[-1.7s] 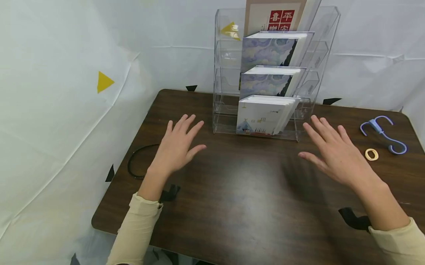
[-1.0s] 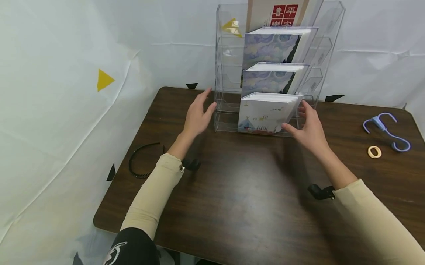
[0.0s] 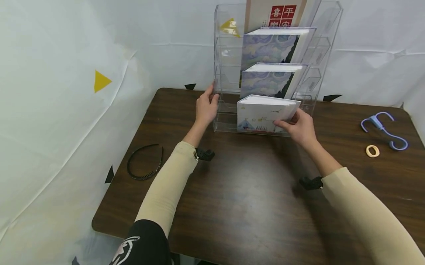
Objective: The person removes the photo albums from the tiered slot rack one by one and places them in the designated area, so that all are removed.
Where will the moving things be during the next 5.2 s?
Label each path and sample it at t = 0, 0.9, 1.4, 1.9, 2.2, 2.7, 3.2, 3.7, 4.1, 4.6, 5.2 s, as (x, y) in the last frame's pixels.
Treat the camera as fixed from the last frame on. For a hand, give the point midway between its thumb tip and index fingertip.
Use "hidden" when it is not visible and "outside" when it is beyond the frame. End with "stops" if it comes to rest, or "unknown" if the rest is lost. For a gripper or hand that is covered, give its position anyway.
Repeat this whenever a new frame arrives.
white photo album with tent illustration: (265, 115) (362, 102) (336, 138) (330, 140) (329, 141) (320, 139) stops
photo album with wheat field painting: (270, 81) (270, 81) (270, 81) (270, 81) (270, 81) (270, 81) (270, 81) (269, 88) (269, 91) (272, 87) (326, 117)
right hand: (277, 117) (372, 109) (350, 134) (349, 137) (348, 138) (343, 121) (302, 92) (289, 87) (282, 89) (287, 86) (343, 117)

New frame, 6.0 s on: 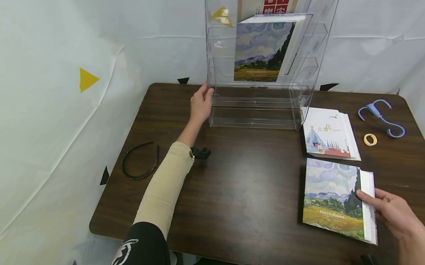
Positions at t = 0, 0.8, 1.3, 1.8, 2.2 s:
right hand: (348, 188) (359, 185) (332, 128) (296, 56) unknown

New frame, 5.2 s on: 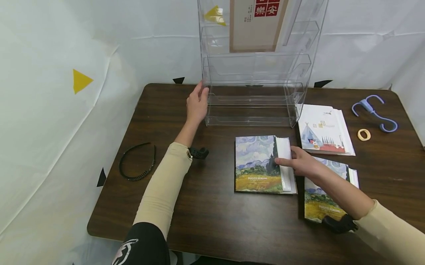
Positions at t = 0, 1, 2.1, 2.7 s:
left hand: (207, 86) (207, 86) (203, 77) unknown
right hand: (278, 154) (301, 101) (296, 88) unknown

